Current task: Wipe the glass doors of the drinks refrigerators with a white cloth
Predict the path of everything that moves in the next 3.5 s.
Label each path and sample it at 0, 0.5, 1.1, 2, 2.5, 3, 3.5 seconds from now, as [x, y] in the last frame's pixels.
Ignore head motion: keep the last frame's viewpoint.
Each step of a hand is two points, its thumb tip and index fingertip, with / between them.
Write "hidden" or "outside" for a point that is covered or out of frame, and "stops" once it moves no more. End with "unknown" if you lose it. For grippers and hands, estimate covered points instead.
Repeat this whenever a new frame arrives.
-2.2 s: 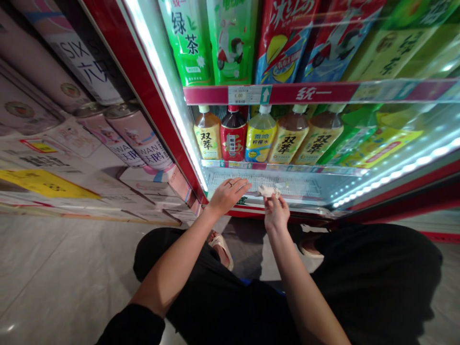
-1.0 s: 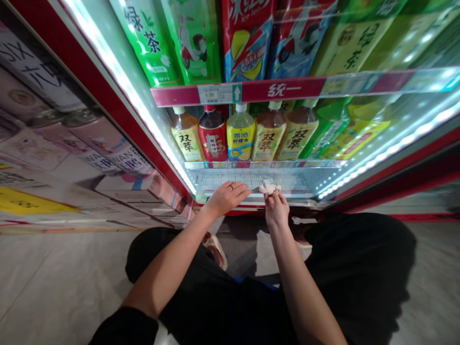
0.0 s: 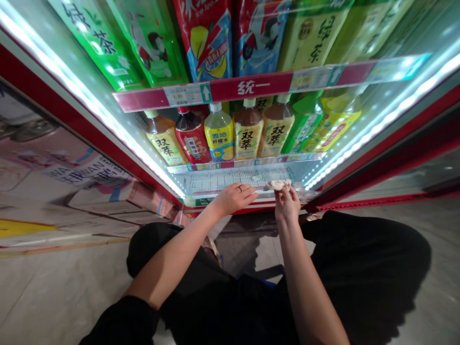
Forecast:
crumpled white cloth: [280, 184] [283, 185] [302, 178] [319, 177] [332, 174] [340, 173] [343, 177]
left hand: [250, 197]/[255, 196] [250, 198]/[256, 197] [253, 196]/[267, 194] [265, 196]/[286, 191] [279, 197]/[300, 190] [275, 195]/[298, 191] [267, 196]/[289, 190]
right hand: [280, 184]/[286, 185] [284, 185]/[292, 184] [299, 179]/[308, 176] [317, 179]/[325, 175] [328, 175]/[337, 171] [337, 177]/[346, 171] [337, 183]/[345, 175]

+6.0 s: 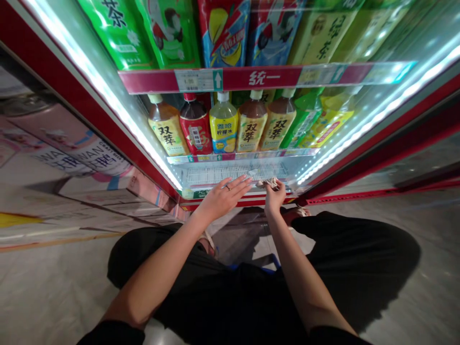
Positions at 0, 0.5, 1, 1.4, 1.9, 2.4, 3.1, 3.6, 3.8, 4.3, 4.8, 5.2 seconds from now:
crumpled white cloth: [272, 182] [260, 185] [250, 187] [242, 189] [236, 189] [227, 189] [211, 188] [204, 187] [206, 190] [196, 190] [191, 193] [187, 190]
left hand: [237, 196]/[252, 185] [234, 195]/[248, 182] [232, 192]/[246, 179] [228, 191]/[240, 177] [215, 192]/[227, 178] [201, 191]/[212, 178] [181, 189]/[191, 177] [167, 190]/[178, 178] [167, 190]/[176, 179] [164, 191]/[172, 181] stops
right hand: [266, 183]/[273, 180] [253, 183]/[260, 182] unknown

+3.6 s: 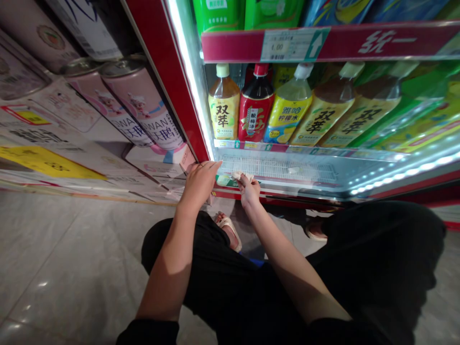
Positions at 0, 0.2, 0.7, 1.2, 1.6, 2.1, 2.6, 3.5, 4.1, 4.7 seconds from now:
crumpled white cloth: [242, 176] [244, 179] [235, 177] [228, 179] [225, 176] [226, 177] [231, 178] [242, 179] [234, 178] [236, 181]
left hand: [213, 172]/[224, 162] [212, 172]/[221, 163] [209, 173]/[216, 164] [208, 172]/[214, 163] [209, 172]/[215, 164] [209, 172]/[217, 164] [211, 173]/[218, 165] [215, 175]/[221, 167] stops
right hand: [241, 173]/[250, 180] [242, 173]/[250, 181] [235, 172]/[240, 176] [228, 174]/[233, 175] [226, 174]/[230, 174] [227, 172]/[231, 174] [232, 175]/[236, 177] [243, 176]/[249, 180] [236, 176]/[240, 177] [242, 175]/[242, 177]

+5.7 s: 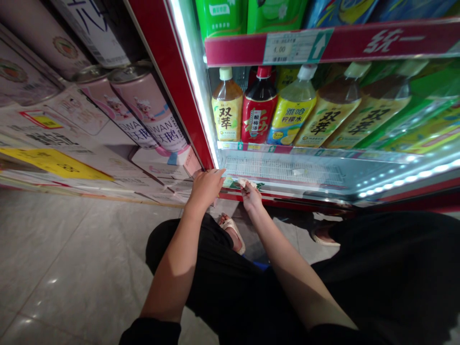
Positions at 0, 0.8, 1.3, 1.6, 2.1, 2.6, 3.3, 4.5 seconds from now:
crumpled white cloth: [243, 183] [237, 181] [237, 183] [236, 182] [241, 182] [247, 182] [263, 181] [255, 183]
left hand: [222, 177]/[226, 170] [223, 178]/[226, 170] [222, 177]/[226, 170] [222, 177]/[226, 170] [223, 178]/[227, 170] [224, 178]/[227, 170] [229, 179]/[231, 171] [232, 179]/[235, 173]
right hand: [244, 180]/[250, 183] [243, 176]/[243, 177] [244, 176]/[241, 177] [244, 176]/[241, 176] [251, 176]/[248, 177] [254, 178]/[252, 180] [263, 176]/[270, 183] [257, 178]/[262, 184]

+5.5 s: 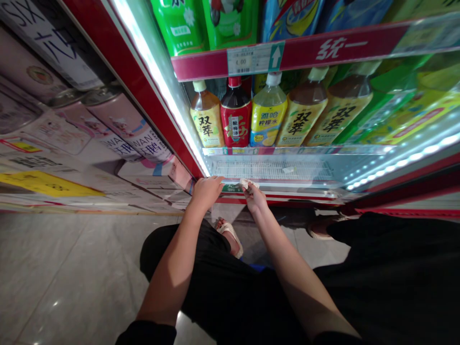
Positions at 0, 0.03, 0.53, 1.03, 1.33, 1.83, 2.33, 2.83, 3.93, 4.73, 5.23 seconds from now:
crumpled white cloth: [245, 184] [244, 184] [248, 183] [253, 184] [264, 185] [280, 184] [286, 182] [289, 182] [302, 187] [310, 185] [317, 184]
left hand: [221, 184]/[224, 178] [222, 184]/[224, 178] [222, 184]/[224, 178] [230, 184]/[232, 179] [238, 183]/[241, 180] [245, 180]/[244, 183] [261, 185]/[273, 180] [265, 182]/[292, 171] [271, 180]/[298, 172] [280, 179]/[311, 170] [285, 183]/[306, 170]
right hand: [246, 179]/[252, 183] [245, 178]/[251, 183] [249, 179]/[256, 184] [261, 179]/[260, 180] [272, 179]/[270, 180] [287, 179]/[284, 180] [290, 179]/[289, 181] [289, 180]/[293, 183] [303, 183]/[311, 189] [312, 182]/[317, 184] [318, 180]/[327, 184]

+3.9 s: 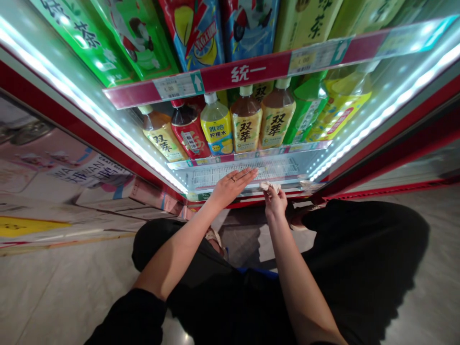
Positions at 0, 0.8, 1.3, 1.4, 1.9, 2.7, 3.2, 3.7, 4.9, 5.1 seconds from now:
crumpled white cloth: [268, 187] [275, 184] [279, 182] [282, 182] [289, 179] [289, 178] [309, 177] [310, 177] [336, 172] [338, 175]
left hand: [236, 185]/[257, 175] [244, 183]/[268, 171] [250, 186]/[266, 171] [252, 187]/[266, 171] [279, 198]/[281, 186] [289, 175]/[283, 177] [305, 174]/[302, 176] [314, 176]/[311, 179] [346, 167]/[338, 173] [347, 170]/[341, 175]
right hand: [268, 183]/[275, 187] [275, 181]/[280, 182] [279, 179]/[288, 182] [282, 178]/[292, 181] [289, 175]/[298, 180] [312, 179]/[307, 178] [325, 181]/[323, 178] [325, 183]/[319, 177] [378, 167]/[374, 160] [383, 164]/[377, 158]

